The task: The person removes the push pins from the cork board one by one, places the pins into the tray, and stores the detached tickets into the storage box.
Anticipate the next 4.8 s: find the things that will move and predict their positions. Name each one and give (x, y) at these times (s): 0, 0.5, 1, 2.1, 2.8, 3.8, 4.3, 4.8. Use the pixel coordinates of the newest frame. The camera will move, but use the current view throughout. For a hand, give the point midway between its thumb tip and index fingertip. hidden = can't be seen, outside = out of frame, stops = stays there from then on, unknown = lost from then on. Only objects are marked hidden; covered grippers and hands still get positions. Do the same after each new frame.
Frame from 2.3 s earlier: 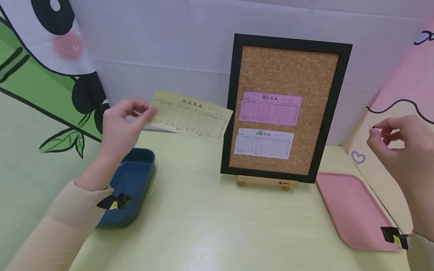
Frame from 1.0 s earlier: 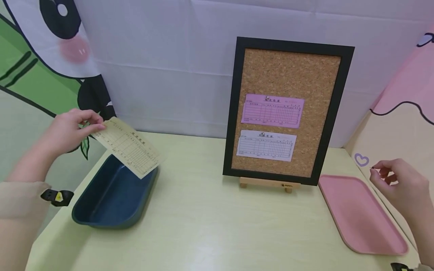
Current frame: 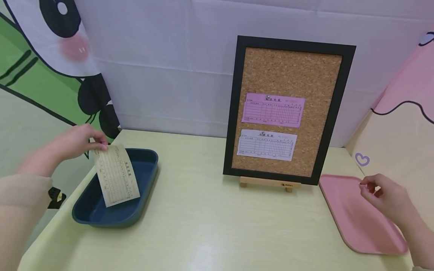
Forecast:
pale yellow paper ticket: (117, 175) (122, 183) (128, 187) stops
small metal push pin: (361, 184) (351, 195) (347, 202) stops
left hand: (101, 150) (113, 158) (122, 164) (130, 164) (136, 150) (160, 133) (178, 129) (199, 129)
right hand: (356, 187) (346, 197) (340, 204) (343, 200) (348, 188) (344, 170) (341, 160) (326, 147)

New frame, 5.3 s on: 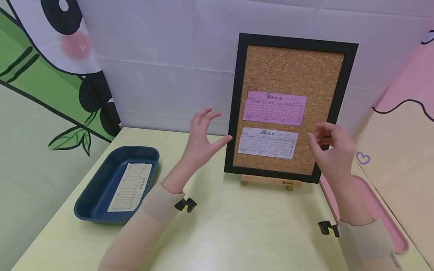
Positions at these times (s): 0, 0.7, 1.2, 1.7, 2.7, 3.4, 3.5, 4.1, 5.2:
pink paper ticket: (275, 108) (275, 108) (275, 108) (275, 108) (275, 108) (264, 108) stops
left hand: (220, 126) (238, 112) (244, 103) (244, 99) (245, 105) stops
right hand: (306, 131) (280, 110) (268, 99) (265, 96) stops

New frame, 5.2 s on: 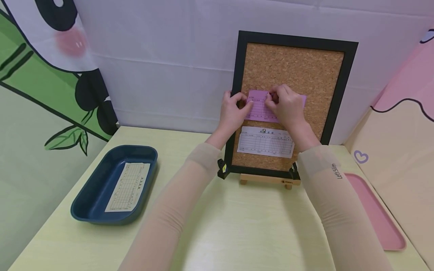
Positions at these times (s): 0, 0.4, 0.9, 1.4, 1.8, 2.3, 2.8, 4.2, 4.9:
pink paper ticket: (264, 108) (264, 108) (265, 108) (265, 108) (264, 108) (268, 107) (268, 106) (258, 104) (247, 110)
small metal push pin: (269, 93) (268, 94) (269, 93) (269, 93) (269, 93) (272, 90) (274, 88) (315, 100) (345, 115)
left hand: (244, 103) (244, 103) (244, 103) (244, 103) (244, 103) (244, 103) (242, 103) (230, 103) (214, 107)
right hand: (265, 93) (264, 94) (264, 93) (265, 93) (265, 93) (267, 91) (270, 89) (312, 98) (344, 114)

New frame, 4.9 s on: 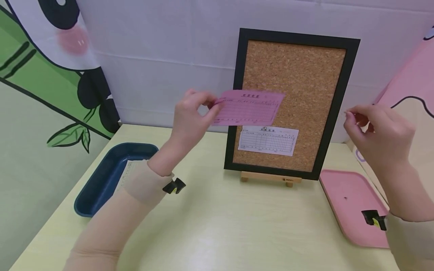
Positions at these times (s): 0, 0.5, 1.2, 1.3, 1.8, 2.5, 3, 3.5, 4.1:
pink paper ticket: (248, 108) (232, 114) (193, 120) (187, 122) (163, 129) (137, 140) (124, 152) (113, 167) (123, 180)
small metal push pin: (346, 112) (361, 123) (370, 141) (370, 143) (370, 153) (367, 161) (357, 166) (352, 169) (347, 176)
left hand: (215, 105) (196, 109) (156, 111) (150, 112) (130, 118) (110, 122) (103, 132) (102, 142) (120, 153)
right hand: (344, 112) (359, 124) (365, 143) (366, 145) (365, 155) (363, 161) (352, 165) (347, 171) (342, 177)

